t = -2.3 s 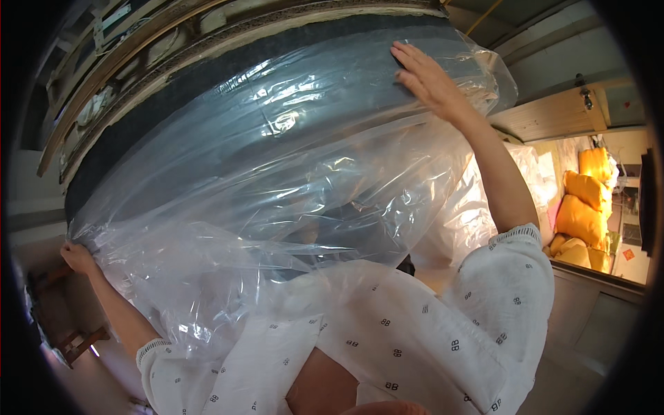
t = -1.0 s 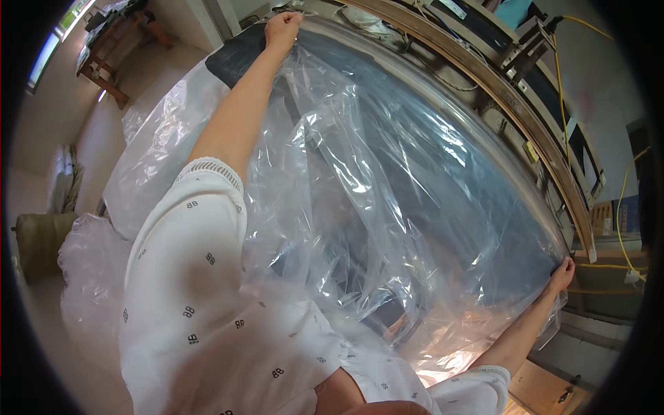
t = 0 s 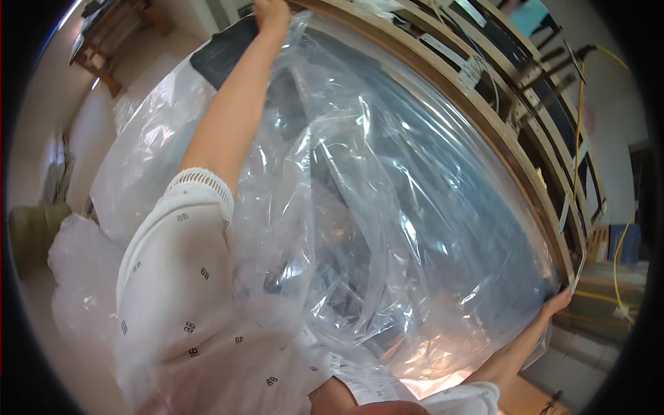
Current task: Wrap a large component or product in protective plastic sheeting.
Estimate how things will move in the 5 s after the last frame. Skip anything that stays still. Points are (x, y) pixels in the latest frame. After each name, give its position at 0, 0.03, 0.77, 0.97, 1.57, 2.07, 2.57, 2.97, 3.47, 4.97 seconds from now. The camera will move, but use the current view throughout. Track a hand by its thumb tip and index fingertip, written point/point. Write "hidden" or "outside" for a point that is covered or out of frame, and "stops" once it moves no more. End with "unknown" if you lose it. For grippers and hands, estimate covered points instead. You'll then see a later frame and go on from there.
large clear plastic bag: (384, 207) (383, 210) (407, 259) (431, 287) (451, 282) (422, 267) (389, 286) (383, 281) (399, 226) (404, 277)
left hand: outside/(284, 2) (279, 2)/(276, 6) (190, 3)/outside (390, 117)/(390, 104) (433, 155)/(428, 147) (351, 118)/(346, 117) (191, 166)/(194, 160) (196, 152)/(201, 148) (347, 33)/(343, 32) (347, 109)/(348, 98)
right hand: (569, 284)/(566, 283) (570, 281)/(567, 279) (508, 318)/(524, 309) (515, 345)/(522, 352) (535, 337)/(536, 337) (516, 277)/(533, 269) (503, 259)/(516, 246) (536, 239)/(536, 233) (547, 238)/(547, 240) (521, 316)/(524, 319)

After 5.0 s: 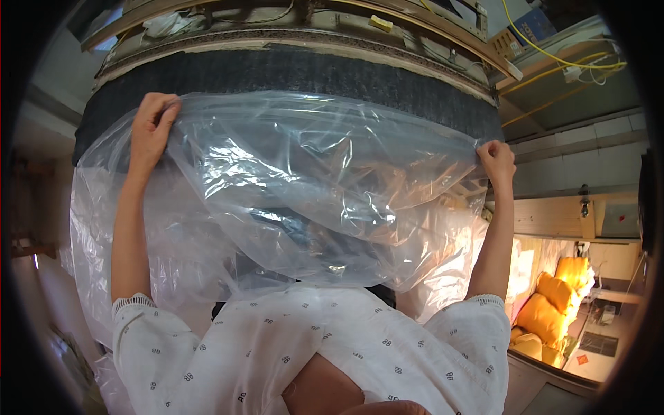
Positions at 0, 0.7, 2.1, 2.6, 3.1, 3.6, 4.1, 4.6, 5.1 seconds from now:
large clear plastic bag: (322, 187) (290, 181) (264, 176) (240, 192) (234, 181) (292, 171) (286, 171) (246, 179) (225, 191)
small yellow block: (381, 23) (379, 23) (338, 23) (123, 52) (165, 36) (476, 75) (460, 63) (176, 33) (123, 51)
left hand: (175, 105)/(172, 98) (134, 116)/(137, 113) (139, 110)/(139, 111) (144, 113)/(142, 118) (129, 111)/(130, 114) (115, 121)/(116, 121) (119, 115)/(119, 113) (129, 110)/(129, 114) (125, 111)/(129, 112)
right hand: (479, 144)/(484, 145) (385, 23)/(391, 24) (348, 29)/(356, 26) (126, 58)/(132, 50) (172, 37)/(177, 32) (472, 81)/(475, 75) (461, 69)/(465, 69) (187, 34)/(194, 28) (126, 58)/(129, 51)

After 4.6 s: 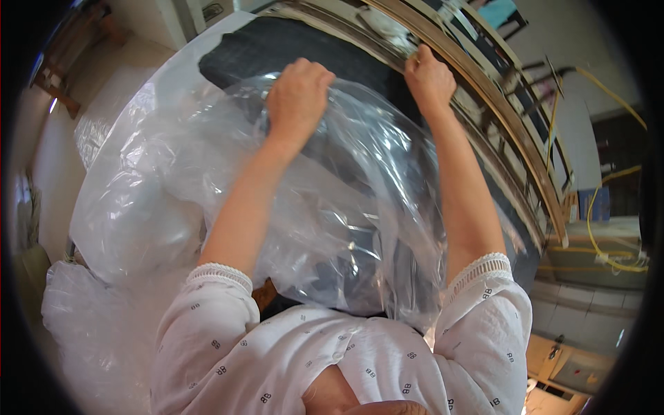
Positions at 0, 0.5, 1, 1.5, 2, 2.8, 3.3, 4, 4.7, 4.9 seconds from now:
large clear plastic bag: (342, 202) (318, 200) (377, 207) (384, 209) (361, 202) (356, 201) (355, 205) (359, 200) (353, 200) (352, 201)
large clear plastic bag: hidden hidden hidden hidden hidden (137, 196) (142, 207) (143, 176) (144, 179) (135, 189)
small yellow block: (414, 54) (339, 5) (514, 170) hidden hidden hidden hidden hidden hidden hidden
left hand: (331, 77)/(323, 78) (325, 73)/(323, 76) (319, 68)/(313, 66) (291, 48)/(283, 40) (126, 120)/(128, 117) (174, 175)/(173, 175) (133, 195)/(131, 196) (173, 127)/(166, 132) (87, 256)/(84, 262) (107, 174)/(106, 171)
right hand: (415, 61)/(422, 61) (339, 15)/(343, 11) (519, 176)/(517, 175) (503, 334)/(503, 329) (488, 340)/(487, 333) (497, 229)/(499, 213) stops

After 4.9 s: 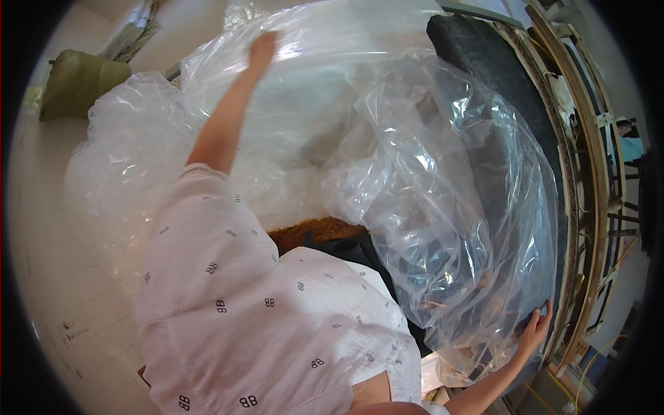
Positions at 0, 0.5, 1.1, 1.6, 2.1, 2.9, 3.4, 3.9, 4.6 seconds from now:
large clear plastic bag: (451, 213) (450, 218) (449, 287) stops
large clear plastic bag: (290, 67) (295, 66) (269, 93) (305, 138) (301, 126) (478, 361) outside outside (419, 414)
left hand: (276, 37)/(274, 35) (326, 56)/(325, 57) (265, 114)/(275, 121) (245, 50)/(236, 11) (477, 268)/(492, 260) outside outside (557, 391)/(560, 388) (497, 367)/(507, 366)
right hand: (539, 310)/(549, 301) (554, 308)/(560, 297) (348, 72)/(357, 66) (509, 158)/(487, 142) (605, 240)/(565, 198) outside outside outside outside

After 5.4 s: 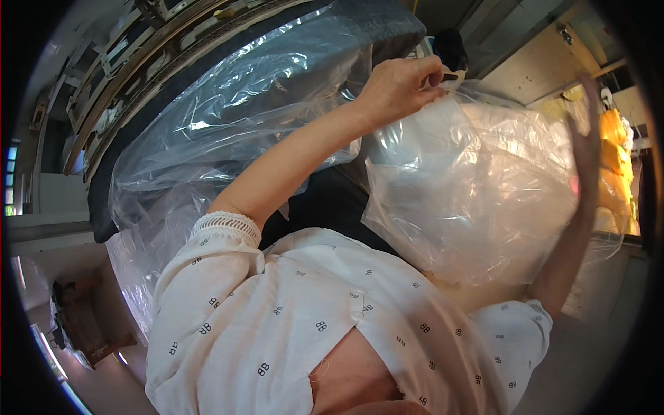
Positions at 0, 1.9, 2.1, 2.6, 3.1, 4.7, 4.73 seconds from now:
large clear plastic bag: (233, 124) (318, 121) (321, 127) (323, 131) (304, 142) (287, 136) (283, 141)
left hand: (440, 91)/(430, 79) (292, 20)/(300, 21) (346, 46)/(346, 38) (337, 37)/(340, 30) (115, 89)/(116, 84) (84, 240)/(81, 243) (79, 238)/(78, 240)
right hand: (567, 130)/(579, 91) (391, 38)/(397, 54) (385, 39)/(395, 56) (377, 68)/(382, 75) (465, 188)/(464, 186) (392, 4)/outside (389, 0)/outside

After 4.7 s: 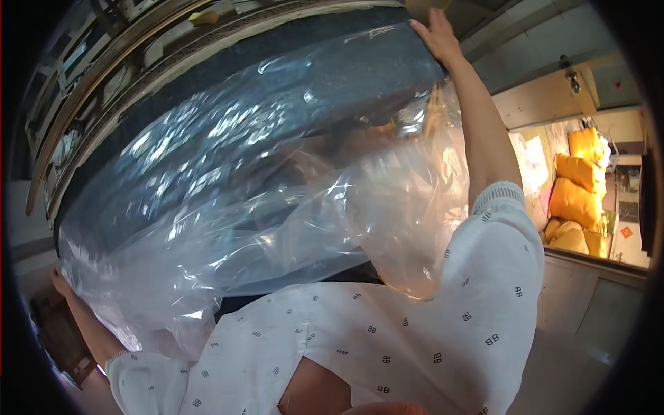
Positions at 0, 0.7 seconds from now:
large clear plastic bag: (270, 182) (225, 186)
left hand: (55, 262)/(54, 264) (55, 222)/(57, 224)
right hand: (413, 23)/(433, 9) (268, 212)/(253, 193)

